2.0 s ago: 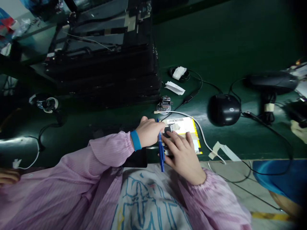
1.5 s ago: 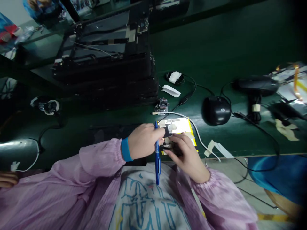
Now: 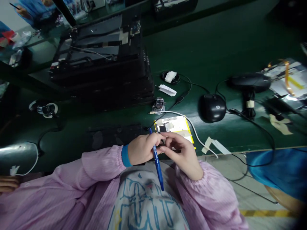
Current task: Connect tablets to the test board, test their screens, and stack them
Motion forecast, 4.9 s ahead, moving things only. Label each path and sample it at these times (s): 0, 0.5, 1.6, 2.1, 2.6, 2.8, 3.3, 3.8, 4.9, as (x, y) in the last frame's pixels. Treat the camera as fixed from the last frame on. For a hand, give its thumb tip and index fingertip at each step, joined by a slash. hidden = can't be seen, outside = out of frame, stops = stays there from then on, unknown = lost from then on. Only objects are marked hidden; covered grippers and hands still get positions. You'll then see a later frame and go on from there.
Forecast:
blue pen: (157, 161) (155, 158) (161, 151) (161, 151) (161, 151) (161, 151) (140, 157) (81, 142) (83, 139)
black tablet screen: (113, 138) (113, 138) (113, 138) (113, 138) (113, 138) (113, 138) (113, 138) (113, 148) (114, 150)
left hand: (164, 150)/(160, 146) (160, 142)/(154, 142) (152, 136)/(155, 135) (153, 136)/(156, 135) (153, 136)/(156, 136) (154, 136)/(156, 136) (143, 137)/(135, 139) (84, 135)/(79, 135) (85, 133)/(84, 130)
right hand: (160, 146)/(160, 135) (173, 143)/(171, 141) (165, 148)/(160, 139) (164, 148)/(161, 140) (162, 147)/(160, 138) (161, 147)/(160, 138) (157, 150)/(159, 138) (162, 146)/(164, 131) (123, 171)/(118, 157)

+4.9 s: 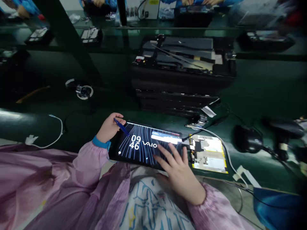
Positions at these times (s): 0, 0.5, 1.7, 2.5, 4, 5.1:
blue pen: (121, 127) (125, 125) (116, 123) (118, 127) (122, 126) (116, 122)
right hand: (155, 171)/(154, 155) (152, 165)/(152, 148) (138, 138)/(138, 123) (131, 168)/(130, 170) (170, 192)/(158, 183) (233, 114)/(200, 114)

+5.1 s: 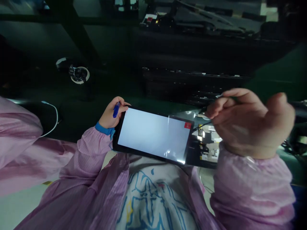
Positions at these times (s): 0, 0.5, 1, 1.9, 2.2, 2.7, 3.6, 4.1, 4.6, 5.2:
white USB cable: (233, 131) (233, 131) (233, 131) (233, 131) (233, 131) (233, 131) (233, 131) (233, 131) (244, 134) (266, 141)
left hand: (129, 108)/(122, 105) (129, 108)/(123, 105) (129, 109)/(123, 107) (128, 103)/(122, 104) (127, 101)/(122, 104) (127, 101)/(122, 104) (129, 102)/(123, 106) (128, 102)/(123, 104) (127, 100)/(121, 102) (128, 101)/(121, 99)

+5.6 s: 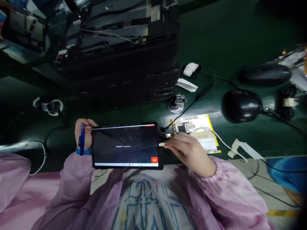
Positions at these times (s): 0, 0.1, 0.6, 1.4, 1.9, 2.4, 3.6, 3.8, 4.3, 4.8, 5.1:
white USB cable: (214, 132) (213, 132) (212, 136) (207, 136) (212, 138) (214, 126) stops
black USB cable: (202, 95) (202, 95) (202, 95) (202, 95) (202, 95) (201, 97) (190, 100) (191, 100) (190, 101) (190, 101) (181, 108)
left hand: (90, 126)/(88, 125) (91, 126)/(88, 125) (91, 127)/(89, 126) (87, 128)/(89, 127) (88, 128)/(89, 126) (86, 127)/(88, 125) (85, 128)/(86, 124) (82, 128)/(86, 125) (85, 127)/(86, 124) (89, 127)/(88, 125) (87, 129)/(89, 127)
right hand: (166, 145)/(163, 146) (166, 144)/(163, 146) (164, 145)/(162, 147) (160, 149)/(156, 147) (163, 147)/(161, 151) (169, 130)/(166, 129) (162, 143)/(164, 145) (162, 142)/(164, 143) (164, 141)/(161, 142) (163, 141)/(163, 145) (161, 145)/(160, 146)

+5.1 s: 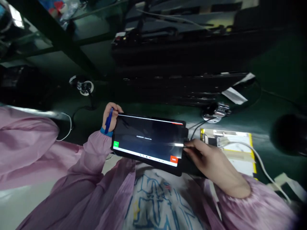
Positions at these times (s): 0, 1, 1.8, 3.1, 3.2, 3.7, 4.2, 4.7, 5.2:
blue pen: (109, 121) (109, 122) (109, 122) (106, 124) (104, 125) (93, 129) (107, 121) (106, 121) (105, 122)
black tablet screen: (148, 141) (144, 142) (136, 144) (140, 141) (139, 141) (139, 133) (142, 140) stops
left hand: (115, 112)/(115, 111) (115, 113)/(117, 111) (112, 114)/(116, 113) (111, 114)/(114, 112) (110, 114)/(114, 112) (99, 116)/(109, 111) (114, 110)/(116, 111) (112, 110)/(115, 111) (110, 112)/(115, 111)
right hand: (186, 148)/(184, 149) (192, 122)/(195, 120) (141, 154)/(145, 127) (173, 134)/(178, 113) (176, 132)/(180, 113) unknown

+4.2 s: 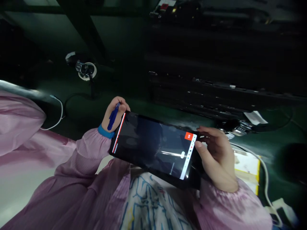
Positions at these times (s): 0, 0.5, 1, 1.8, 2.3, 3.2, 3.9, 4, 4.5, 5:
blue pen: (113, 116) (111, 117) (111, 118) (111, 117) (110, 115) (107, 117) (107, 115) (108, 115) (106, 116) (105, 118)
left hand: (125, 105)/(125, 106) (123, 105)/(124, 106) (121, 107)/(123, 106) (122, 107)/(124, 105) (122, 104)/(123, 103) (119, 104)/(120, 103) stops
right hand: (195, 141)/(198, 130) (194, 164)/(210, 140) (182, 174)/(207, 148) (181, 173)/(202, 147) (234, 170)/(261, 157) (213, 172)/(211, 162) (210, 170)/(209, 163) (210, 170)/(210, 162) (209, 170)/(211, 162) (217, 167)/(217, 168)

